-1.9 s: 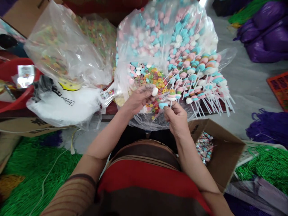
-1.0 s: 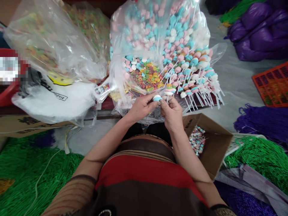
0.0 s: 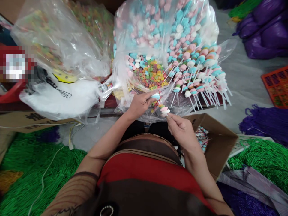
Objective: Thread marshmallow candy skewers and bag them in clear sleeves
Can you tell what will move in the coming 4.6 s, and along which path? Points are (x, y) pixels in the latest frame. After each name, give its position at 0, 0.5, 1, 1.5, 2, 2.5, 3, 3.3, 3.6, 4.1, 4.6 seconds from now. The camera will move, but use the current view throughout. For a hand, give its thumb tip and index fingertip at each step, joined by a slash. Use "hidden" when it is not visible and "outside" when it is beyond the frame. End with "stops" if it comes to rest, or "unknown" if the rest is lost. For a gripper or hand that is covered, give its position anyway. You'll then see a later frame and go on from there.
marshmallow skewer with white, blue and pink candies: (165, 112) (162, 110) (166, 103) (181, 101) (177, 102) (172, 101) (160, 97) (161, 98) (160, 98) stops
blue marshmallow piece: (155, 97) (158, 98) (165, 98) (182, 96) (177, 97) (171, 96) (158, 92) (159, 93) (158, 94) stops
white marshmallow piece: (156, 94) (158, 96) (166, 96) (182, 93) (177, 95) (171, 94) (158, 90) (158, 91) (157, 91) (155, 92) (157, 93)
small gummy ring candy: hidden hidden hidden hidden hidden (138, 70) (151, 80) (156, 86) (151, 81) (149, 83) (150, 85)
left hand: (158, 99)/(159, 94) (157, 99)/(160, 94) (148, 83)/(153, 78) (137, 66)/(138, 66) (141, 80)/(143, 80) (140, 73)/(142, 72) (154, 83)/(154, 80) (157, 89)/(161, 82) (153, 79)/(148, 69) (151, 79)/(147, 78) (152, 84)/(145, 79)
right hand: (165, 116)/(163, 124) (161, 116)/(156, 118) (164, 108)/(161, 113) (177, 106)/(172, 108) (174, 107)/(169, 110) (170, 106)/(166, 113) (160, 103)/(159, 110) (160, 103)/(160, 111) (159, 103)/(157, 109) (157, 104)/(156, 112) (159, 105)/(155, 112)

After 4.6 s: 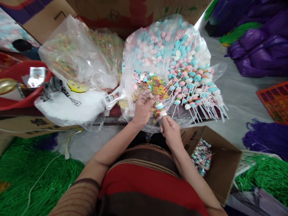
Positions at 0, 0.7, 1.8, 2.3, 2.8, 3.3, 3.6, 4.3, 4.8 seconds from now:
marshmallow skewer with white, blue and pink candies: (162, 111) (159, 113) (169, 110) (173, 96) (174, 98) (168, 101) (165, 100) (165, 114) (163, 117)
blue marshmallow piece: (160, 107) (157, 109) (169, 107) (174, 91) (174, 93) (167, 96) (164, 96) (163, 110) (161, 112)
white marshmallow piece: (159, 105) (157, 107) (169, 105) (175, 89) (175, 91) (167, 94) (164, 94) (162, 108) (161, 110)
white marshmallow piece: hidden hidden hidden (155, 93) (165, 106) (162, 108) (164, 108) (155, 102) (156, 104)
white marshmallow piece: hidden hidden hidden (151, 90) (157, 103) (161, 107) (163, 107) (154, 101) (155, 101)
small gummy ring candy: (153, 97) (155, 104) hidden hidden hidden hidden hidden hidden hidden
left hand: (155, 97)/(149, 93) (157, 100)/(154, 100) unknown
right hand: (161, 116)/(158, 123) (157, 119)/(157, 122) (168, 115)/(165, 122) (163, 102)/(162, 104) (166, 104)/(167, 108) (165, 106)/(162, 109) (160, 109)/(159, 107) (166, 123)/(160, 122) (164, 125)/(158, 123)

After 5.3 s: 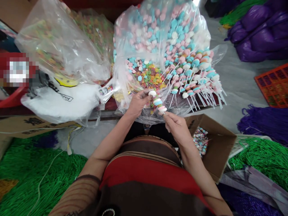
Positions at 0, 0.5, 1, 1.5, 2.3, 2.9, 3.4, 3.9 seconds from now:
marshmallow skewer with white, blue and pink candies: (160, 107) (160, 108) (160, 107) (158, 107) (163, 112) (161, 124) (158, 127) (158, 129)
blue marshmallow piece: (158, 103) (158, 104) (158, 104) (158, 103) (162, 107) (159, 113) (157, 119) (155, 120)
white marshmallow piece: (157, 101) (157, 101) (157, 102) (158, 100) (162, 104) (159, 110) (156, 116) (154, 117)
white marshmallow piece: (153, 95) (155, 96) (154, 96) (155, 94) (162, 98) (161, 113) (156, 116) (149, 121)
white marshmallow piece: (152, 93) (154, 94) (153, 94) (154, 92) (161, 96) (160, 109) (154, 113) (147, 117)
left hand: (155, 95)/(152, 90) (150, 97)/(156, 93) (151, 96)/(156, 94) (149, 96)/(156, 90) (157, 100)/(162, 93) (171, 116)/(162, 102) (158, 116)/(157, 104) (158, 125)/(155, 108)
right hand: (163, 115)/(156, 115) (161, 115)/(155, 116) (161, 117)/(154, 117) (158, 118)/(156, 126) (161, 123)/(152, 120) (161, 129)/(155, 131) (157, 133)/(155, 133) (157, 132)/(154, 132)

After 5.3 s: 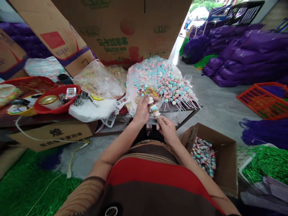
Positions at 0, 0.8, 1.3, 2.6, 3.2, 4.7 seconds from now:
marshmallow skewer with white, blue and pink candies: (155, 111) (156, 112) (156, 111) (147, 106) (154, 96) hidden
blue marshmallow piece: (154, 109) (155, 109) (155, 110) (146, 104) (154, 94) hidden
white marshmallow piece: (151, 101) (152, 103) (152, 104) (145, 100) (152, 91) hidden
white marshmallow piece: (150, 99) (150, 101) (151, 102) (145, 98) (150, 89) hidden
left hand: (148, 90)/(152, 96) (148, 93)/(152, 100) (149, 93)/(154, 101) (144, 92)/(147, 98) (150, 93)/(152, 94) (129, 83)/(143, 81)
right hand: (157, 116)/(153, 119) (158, 116)/(154, 119) (157, 115)/(154, 119) (150, 114)/(148, 116) (159, 102)/(159, 110) (140, 85)/(139, 85)

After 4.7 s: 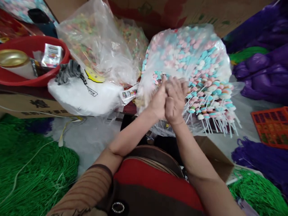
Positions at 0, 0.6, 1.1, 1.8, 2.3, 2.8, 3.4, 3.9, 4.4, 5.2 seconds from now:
clear printed candy sleeve: hidden hidden hidden hidden (156, 112) (151, 106) (161, 109) (165, 112) (165, 115) (167, 105)
left hand: (154, 72)/(176, 74) (148, 102)/(149, 100) (152, 94)/(157, 96) (156, 117)/(156, 114) (151, 105)/(152, 108) (143, 102)/(148, 102) (154, 112)/(158, 105) (165, 112)/(155, 117) (161, 108)/(152, 119) (164, 101)/(162, 105)
right hand: (174, 84)/(167, 80) (147, 106)/(150, 96) (156, 109)/(151, 105) (160, 108)/(158, 100) (163, 102)/(160, 99) (163, 98)/(156, 104) (166, 106)/(166, 110) (174, 108)/(173, 114) (175, 111)/(173, 120) (199, 90)/(197, 91)

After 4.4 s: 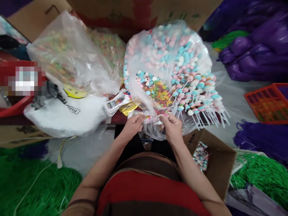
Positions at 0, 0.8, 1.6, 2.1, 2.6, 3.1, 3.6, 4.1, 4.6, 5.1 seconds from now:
marshmallow skewer with blue top and pink candies: hidden (189, 81) (182, 94) (179, 118) (175, 122) (177, 121) (178, 122) (178, 119) (196, 108) (189, 103)
clear printed candy sleeve: (153, 119) (151, 109) (147, 106) (151, 110) (154, 115) (158, 114) (159, 113) (162, 110) (167, 113) (171, 116)
left hand: (146, 114)/(141, 125) (148, 106)/(148, 109) (142, 105)/(143, 108) (145, 110)/(147, 110) (151, 116)/(151, 116) (154, 116)/(154, 114) (158, 113)/(156, 111) (160, 109)/(160, 111) (160, 110)/(162, 111) (168, 122)/(164, 116)
right hand: (161, 114)/(162, 122) (180, 88)/(180, 89) (179, 115)/(174, 109) (192, 138)/(184, 134) (198, 137)/(192, 134) (199, 137)/(195, 135) (197, 137)/(193, 137) (189, 136)/(184, 133) (192, 119)/(190, 123) (184, 113)/(183, 119)

